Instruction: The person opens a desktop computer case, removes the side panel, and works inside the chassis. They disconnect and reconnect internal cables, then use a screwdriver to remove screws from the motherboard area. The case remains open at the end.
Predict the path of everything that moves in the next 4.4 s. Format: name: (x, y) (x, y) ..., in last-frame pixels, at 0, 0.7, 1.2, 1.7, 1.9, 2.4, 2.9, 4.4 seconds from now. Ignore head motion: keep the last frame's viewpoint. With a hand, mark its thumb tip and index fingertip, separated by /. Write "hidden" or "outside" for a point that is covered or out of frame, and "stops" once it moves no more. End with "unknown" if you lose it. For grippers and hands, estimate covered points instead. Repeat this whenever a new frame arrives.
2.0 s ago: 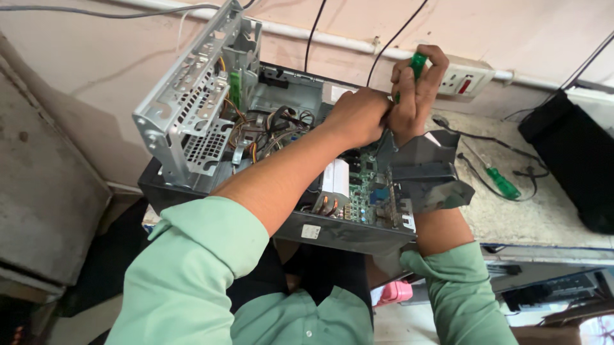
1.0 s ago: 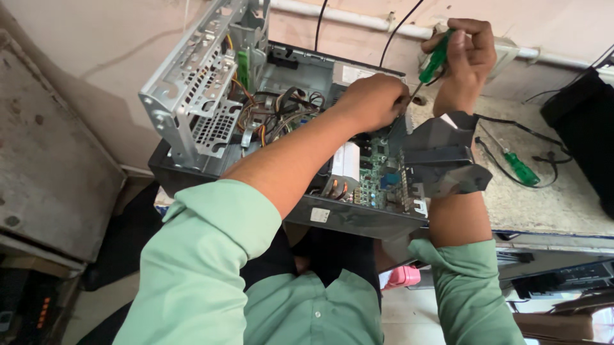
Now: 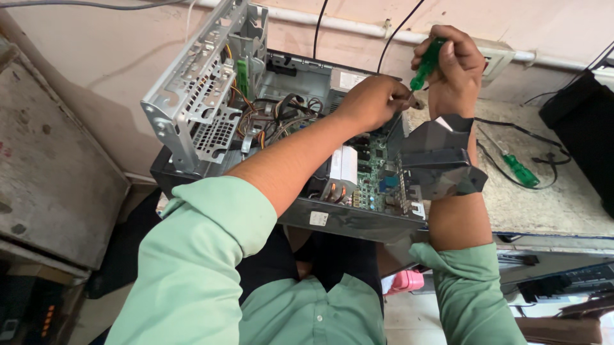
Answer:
left hand: (409, 106)/(407, 102) (417, 108)/(414, 104) (416, 103)/(412, 98) (416, 104)/(416, 101) (413, 106)/(405, 104) (420, 108)/(399, 103) (395, 124)/(386, 105) (350, 133)/(358, 127)
right hand: (447, 51)/(439, 35) (445, 56)/(440, 40) (437, 53)/(439, 33) (447, 49)/(439, 34) (436, 58)/(435, 34) (424, 61)/(433, 34) (423, 58)/(431, 34) (438, 52)/(439, 34)

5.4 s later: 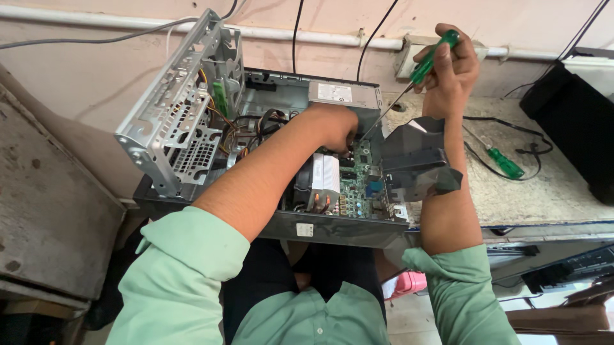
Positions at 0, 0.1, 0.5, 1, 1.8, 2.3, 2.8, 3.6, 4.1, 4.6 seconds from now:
long green-handled screwdriver: (415, 79) (410, 80) (391, 88) (410, 79) (507, 84) (393, 90) (428, 92) (562, 196) (452, 35) (380, 63)
left hand: (341, 157)/(345, 144) (340, 158)/(344, 144) (339, 157)/(343, 143) (342, 159)/(345, 143) (362, 80)/(367, 72) (368, 97)/(366, 92) (360, 105)/(357, 96) (341, 91)/(333, 81) (345, 95)/(337, 81) (355, 104)/(349, 93)
right hand: (442, 47)/(439, 29) (431, 49)/(429, 33) (404, 60)/(404, 41) (434, 49)/(433, 31) (570, 64)/(543, 66) (371, 98)/(376, 112) (400, 110)/(400, 105) (516, 195)/(534, 183) (457, 33)/(454, 27) (388, 45)/(401, 25)

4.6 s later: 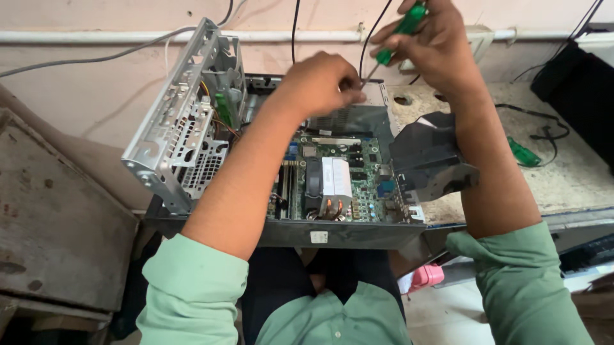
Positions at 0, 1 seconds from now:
long green-handled screwdriver: (384, 58) (393, 105)
left hand: (361, 101)/(353, 90) (389, 133)/(384, 126)
right hand: (391, 38)/(403, 15) (392, 92)/(387, 69)

